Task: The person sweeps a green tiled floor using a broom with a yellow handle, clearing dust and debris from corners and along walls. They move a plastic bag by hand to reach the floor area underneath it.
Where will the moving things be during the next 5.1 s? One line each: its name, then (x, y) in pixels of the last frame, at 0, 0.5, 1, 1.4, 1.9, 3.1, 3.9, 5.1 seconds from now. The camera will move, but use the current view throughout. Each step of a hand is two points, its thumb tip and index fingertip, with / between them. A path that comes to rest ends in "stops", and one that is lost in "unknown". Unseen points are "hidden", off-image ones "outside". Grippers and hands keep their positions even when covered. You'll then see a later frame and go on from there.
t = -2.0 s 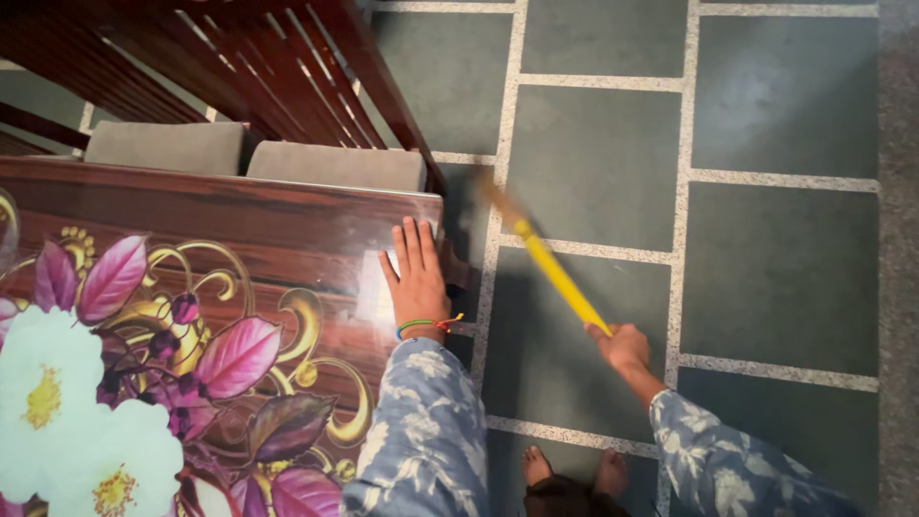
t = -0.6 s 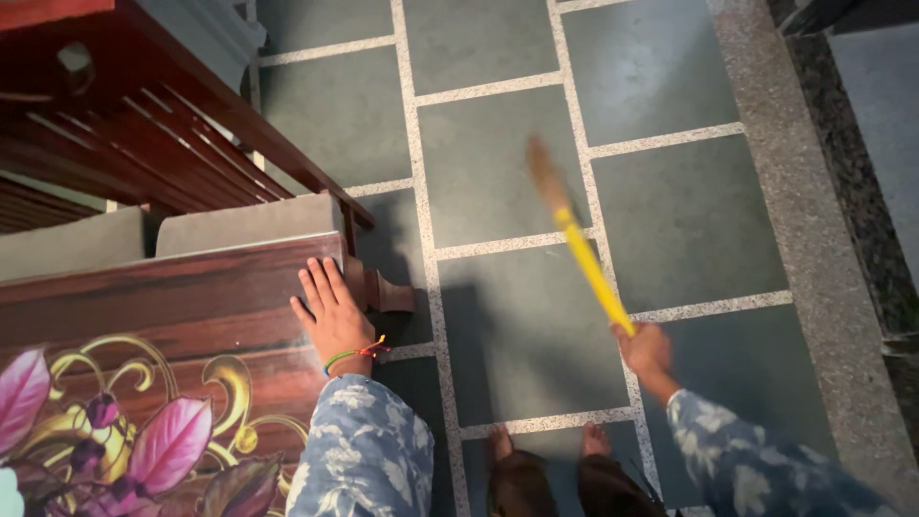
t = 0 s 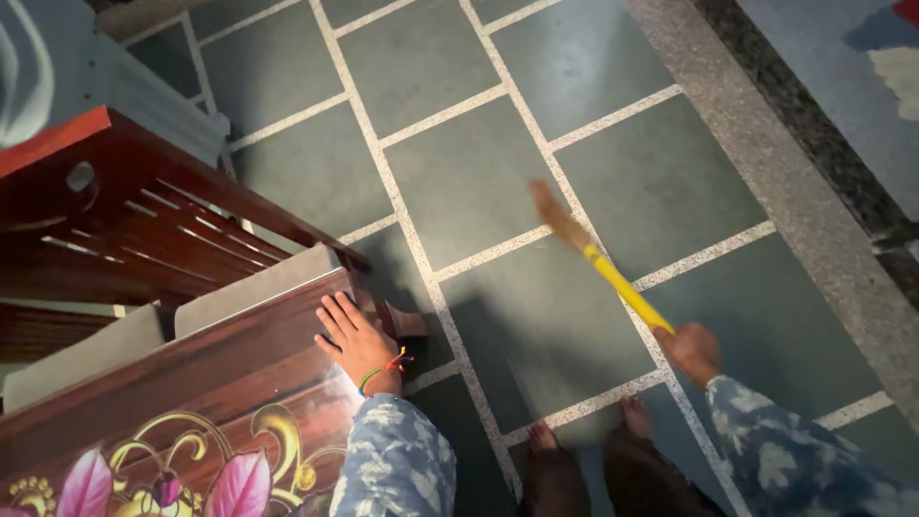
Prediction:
yellow-handled grass broom: (603, 267) (586, 332) (672, 246) (697, 281) (713, 230) (736, 239) (717, 207) (737, 273)
left hand: (371, 322)/(336, 292) (392, 313)/(344, 296) (441, 305)/(397, 260) (601, 207)/(609, 158) (656, 210)/(646, 162) (712, 207)/(741, 174) (683, 220)/(702, 206) (674, 222)/(687, 208)
right hand: (649, 325)/(674, 343) (670, 379)/(687, 378) (717, 321)/(731, 325) (762, 329)/(774, 336) (762, 307)/(772, 317) (684, 300)/(689, 315) (660, 280)/(664, 282) (667, 291)/(663, 296)

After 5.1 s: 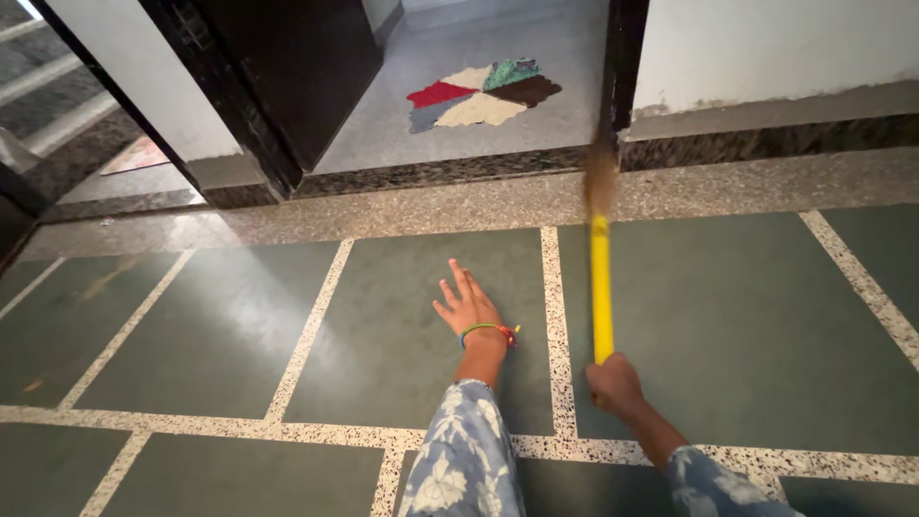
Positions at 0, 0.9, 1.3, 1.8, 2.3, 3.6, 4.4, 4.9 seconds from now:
yellow-handled grass broom: (600, 258) (518, 268) (436, 276) (472, 278) (425, 278) (457, 306) (512, 243) (532, 310)
left hand: (475, 295)/(461, 266) (478, 294)/(432, 282) (437, 297)/(408, 303) (449, 300)/(418, 304) (436, 314)/(405, 321) (437, 376)/(413, 380) (480, 366)/(457, 366) (462, 433)/(444, 431)
right hand: (591, 370)/(597, 382) (486, 375)/(484, 378) (464, 361)/(472, 365) (462, 390)/(459, 398) (467, 390)/(461, 397) (433, 442)/(428, 433) (504, 309)/(514, 321) (460, 378)/(463, 384)

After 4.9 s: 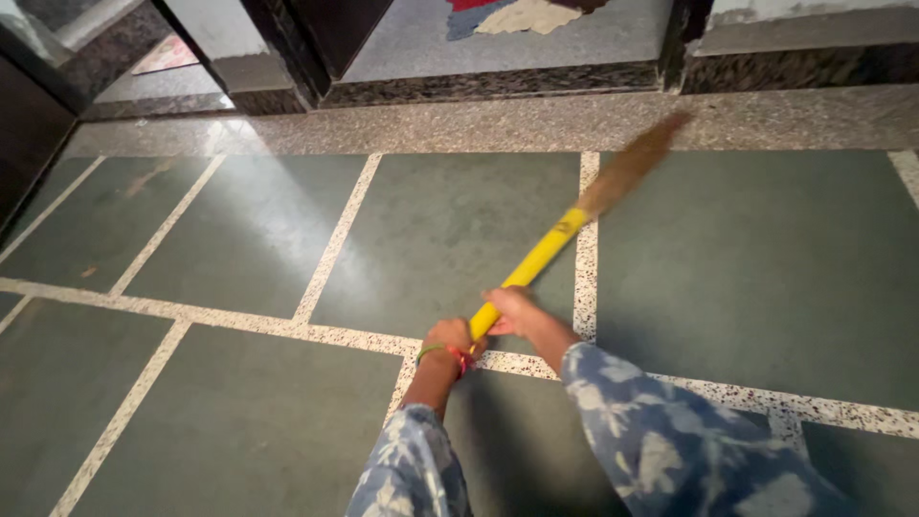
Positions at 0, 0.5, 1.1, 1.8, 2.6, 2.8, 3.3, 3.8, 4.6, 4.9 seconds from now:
yellow-handled grass broom: (567, 230) (538, 247) (458, 261) (485, 218) (518, 138) (572, 89) (567, 123) (633, 104) (602, 103) (564, 119)
left hand: (483, 342)/(465, 339) (423, 288)/(413, 320) (431, 237)/(424, 258) (441, 223)/(437, 247) (424, 200)/(432, 217) (441, 201)/(435, 211) (446, 178)/(436, 182) (480, 146)/(467, 149) (490, 151)/(480, 154) (480, 102)/(468, 112)
right hand: (484, 294)/(486, 300) (505, 303)/(521, 310) (465, 328)/(479, 319) (508, 260)/(522, 243) (544, 172)/(552, 158) (568, 142)/(591, 124) (576, 156)/(578, 159) (595, 148)/(620, 142) (563, 160)/(583, 152) (558, 179)/(571, 168)

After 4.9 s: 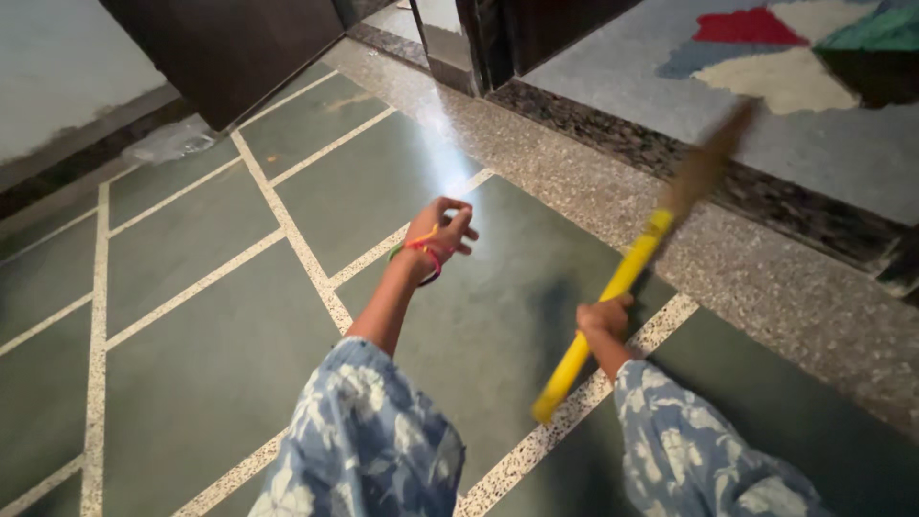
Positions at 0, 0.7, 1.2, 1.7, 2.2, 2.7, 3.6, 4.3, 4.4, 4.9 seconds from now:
yellow-handled grass broom: (642, 251) (694, 262) (562, 235) (614, 242) (625, 180) (594, 158) (570, 142) (530, 168) (551, 164) (534, 170)
left hand: (469, 210)/(467, 210) (454, 225)/(453, 226) (415, 254)/(403, 245) (487, 293)/(475, 294) (496, 270)/(479, 267) (471, 240)/(451, 237) (469, 233)/(447, 232) (465, 236)/(446, 237) (470, 225)/(451, 227) (440, 255)/(413, 259)
right hand: (587, 312)/(616, 308) (626, 283)/(652, 287) (552, 279)/(563, 282) (598, 289)/(610, 287) (605, 229)/(614, 222) (597, 196)/(603, 183) (592, 185)/(590, 159) (561, 206)/(557, 189) (578, 201)/(574, 180) (552, 209)/(559, 196)

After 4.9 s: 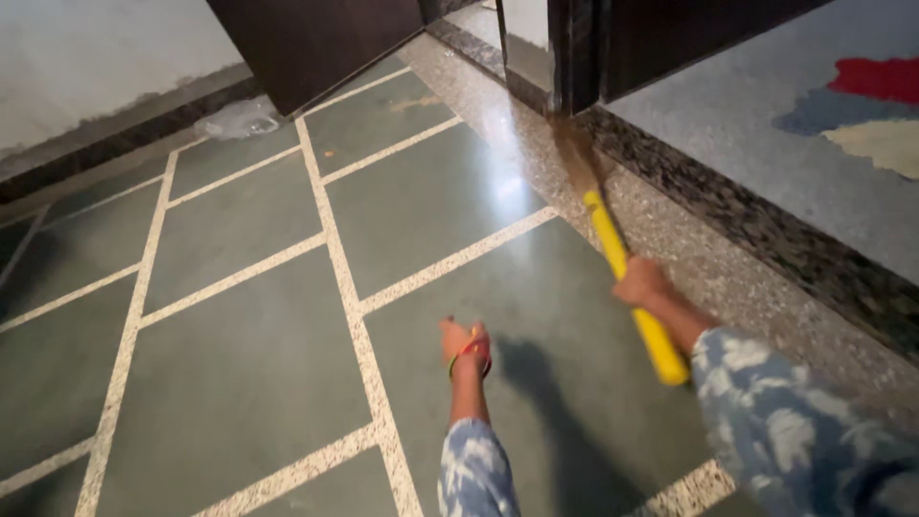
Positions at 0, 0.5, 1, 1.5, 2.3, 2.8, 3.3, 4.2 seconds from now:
yellow-handled grass broom: (607, 234) (621, 237) (588, 270) (570, 275) (480, 381) (389, 478) (374, 447) outside
left hand: (480, 321)/(448, 317) (534, 310)/(507, 309) (480, 376)/(466, 373) (456, 408)/(450, 405) (329, 497)/outside outside outside outside
right hand: (622, 285)/(633, 270) (644, 290)/(646, 263) (615, 323)/(616, 294) (587, 329)/(609, 336) (569, 390)/(574, 372) (460, 468)/(469, 436) (420, 466)/(457, 453) outside

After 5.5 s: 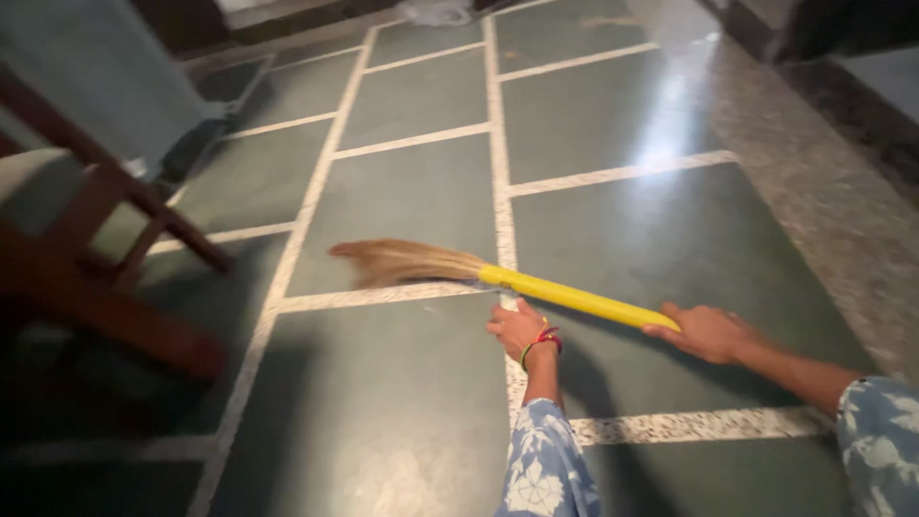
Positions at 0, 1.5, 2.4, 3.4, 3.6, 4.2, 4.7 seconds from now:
yellow-handled grass broom: (524, 284) (781, 371) (619, 359) (416, 285) (382, 287) (323, 326) (419, 228)
left hand: (520, 300)/(495, 309) (642, 277)/(603, 299) (556, 312)/(520, 342) (469, 328)/(431, 342) (466, 318)/(433, 326) (425, 334)/(399, 344) (385, 358)/(352, 362)
right hand: (652, 333)/(670, 324) outside (742, 370)/(756, 348) (506, 319)/(544, 312) (494, 318)/(510, 297) (430, 336)/(434, 313) (485, 272)/(502, 264)

